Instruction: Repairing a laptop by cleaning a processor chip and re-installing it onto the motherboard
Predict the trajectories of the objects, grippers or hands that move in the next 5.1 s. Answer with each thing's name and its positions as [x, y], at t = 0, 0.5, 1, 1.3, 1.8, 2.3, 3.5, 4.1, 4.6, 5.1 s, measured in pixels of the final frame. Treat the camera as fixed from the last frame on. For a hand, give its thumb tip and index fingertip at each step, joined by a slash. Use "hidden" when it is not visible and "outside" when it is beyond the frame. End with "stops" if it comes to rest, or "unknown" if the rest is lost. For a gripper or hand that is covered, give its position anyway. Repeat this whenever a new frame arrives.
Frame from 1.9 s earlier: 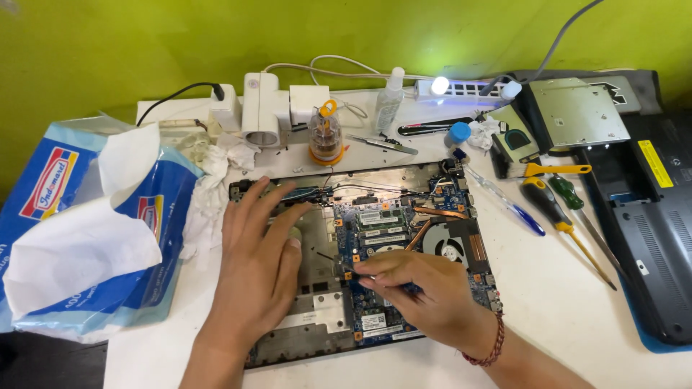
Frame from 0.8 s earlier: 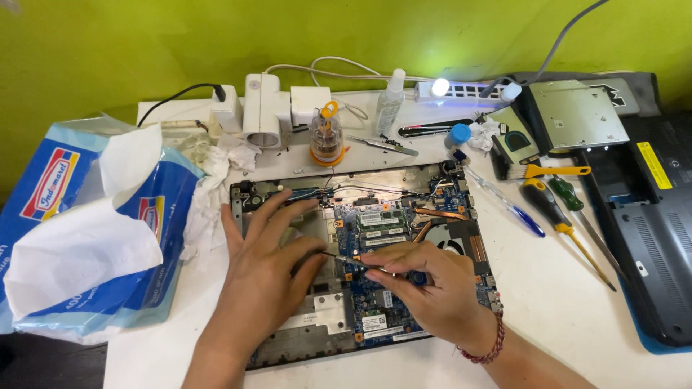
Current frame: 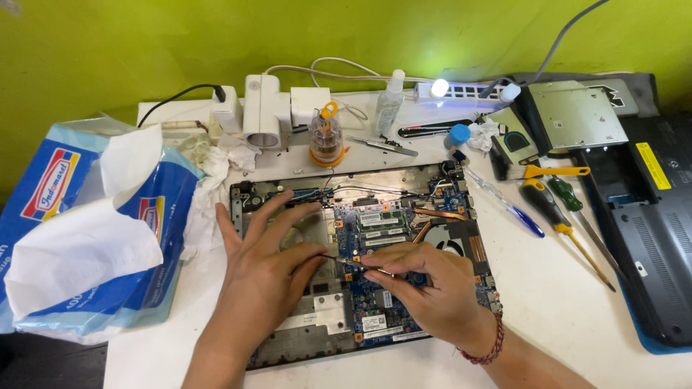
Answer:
small silver precision screwdriver: [355, 263] [385, 264] [385, 288] [382, 292] [379, 299] [374, 305] [364, 314] [367, 318] [363, 320] [363, 314]
left hand: [324, 259]/[322, 256] [336, 289]/[338, 229] [367, 333]/[356, 223] [368, 331]/[358, 227] [370, 331]/[358, 228] [368, 331]/[359, 229] [365, 330]/[360, 234] [368, 327]/[361, 233] stops
right hand: [368, 278]/[390, 271] [398, 270]/[409, 255] [391, 302]/[389, 280] [385, 304]/[386, 288] [383, 305]/[387, 292] [373, 309]/[380, 297] [372, 319]/[365, 309] [368, 320]/[368, 311] [374, 321]/[364, 318] [375, 317]/[364, 309]

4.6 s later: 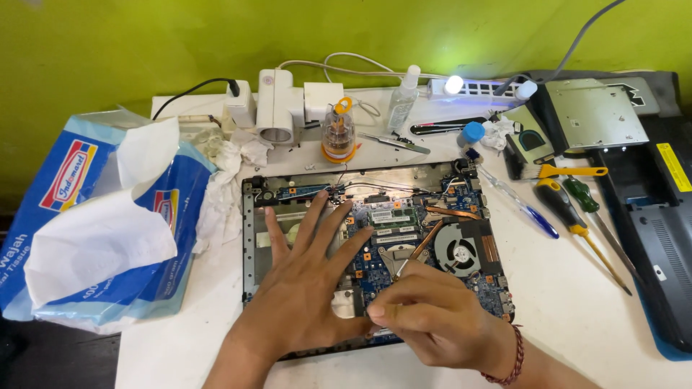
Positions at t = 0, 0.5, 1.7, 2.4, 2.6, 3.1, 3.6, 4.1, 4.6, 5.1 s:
small silver precision screwdriver: [375, 318] [375, 311] [397, 293] [515, 194] [512, 191] [469, 175] [506, 186] hidden hidden hidden
left hand: [377, 326]/[371, 231] [382, 326]/[373, 230] [382, 326]/[374, 231] [377, 302]/[372, 229] [367, 263]/[356, 221] [354, 252]/[349, 214] [348, 246]/[346, 216] [351, 245]/[345, 216] [289, 210]/[277, 172] [276, 207]/[270, 174]
right hand: [386, 318]/[376, 316] [386, 315]/[377, 306] [396, 292]/[404, 269] [532, 172]/[541, 153] [528, 166]/[543, 147] [498, 168]/[508, 175] [514, 166]/[510, 176] [499, 194]/[502, 192] [463, 191]/[459, 175] [474, 183]/[467, 169]

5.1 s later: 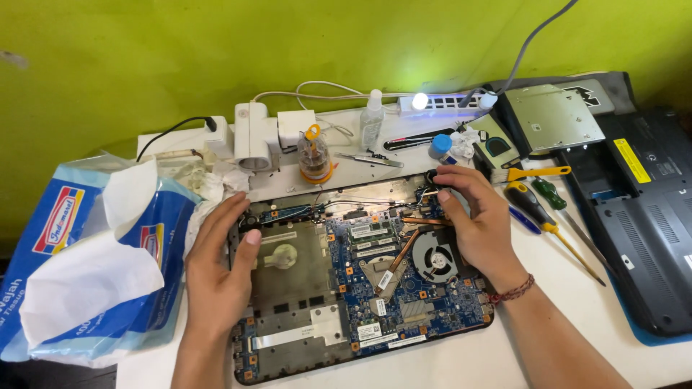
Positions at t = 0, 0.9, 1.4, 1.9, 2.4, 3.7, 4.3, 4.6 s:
thin laptop wire: [318, 198] [318, 198] [318, 198] [318, 198] hidden [300, 217] stops
left hand: [254, 232]/[249, 201] [258, 238]/[257, 208] [255, 236]/[254, 206] [258, 231]/[257, 209] [261, 241]/[268, 213] [292, 249]/[291, 217] [296, 248]/[293, 221] [293, 249]/[296, 221]
right hand: [441, 193]/[434, 180] [430, 203]/[426, 188] [431, 200]/[427, 187] [418, 209]/[414, 199] [322, 219]/[299, 199] [307, 220]/[310, 216] [308, 219]/[313, 215] [310, 216]/[313, 211]

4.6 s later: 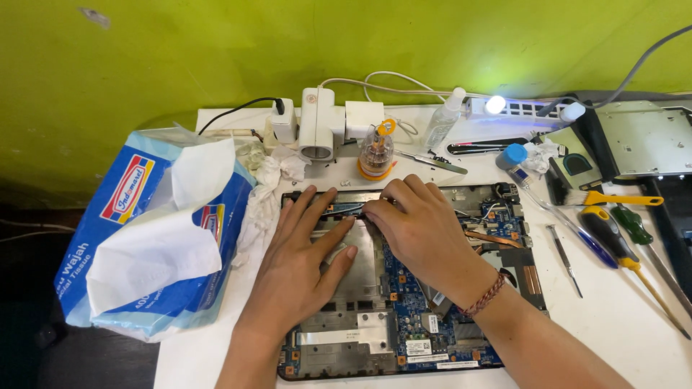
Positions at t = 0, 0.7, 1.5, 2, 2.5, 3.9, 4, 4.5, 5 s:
left hand: [351, 249]/[354, 220] [348, 248]/[349, 221] [344, 243]/[340, 217] [348, 244]/[341, 220] [347, 243]/[341, 217] [353, 247]/[347, 216] [352, 246]/[348, 218] [355, 248]/[354, 220] [360, 252]/[355, 213]

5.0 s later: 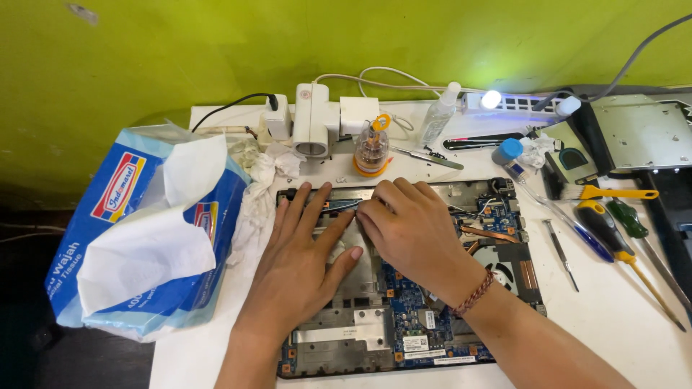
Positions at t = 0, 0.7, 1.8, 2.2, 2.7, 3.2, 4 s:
thin laptop wire: [357, 210] [361, 207] [364, 204] [365, 208] [369, 213] [374, 215] [382, 212]
left hand: [356, 248]/[351, 210] [357, 253]/[353, 211] [360, 253]/[357, 213] [359, 253]/[356, 214] [363, 259]/[365, 216] stops
right hand: [360, 209]/[371, 215] [368, 206]/[365, 201] [368, 199]/[369, 190] [369, 215]/[368, 210] [378, 212]/[374, 212] [385, 213]/[381, 213] [394, 210]/[390, 212]

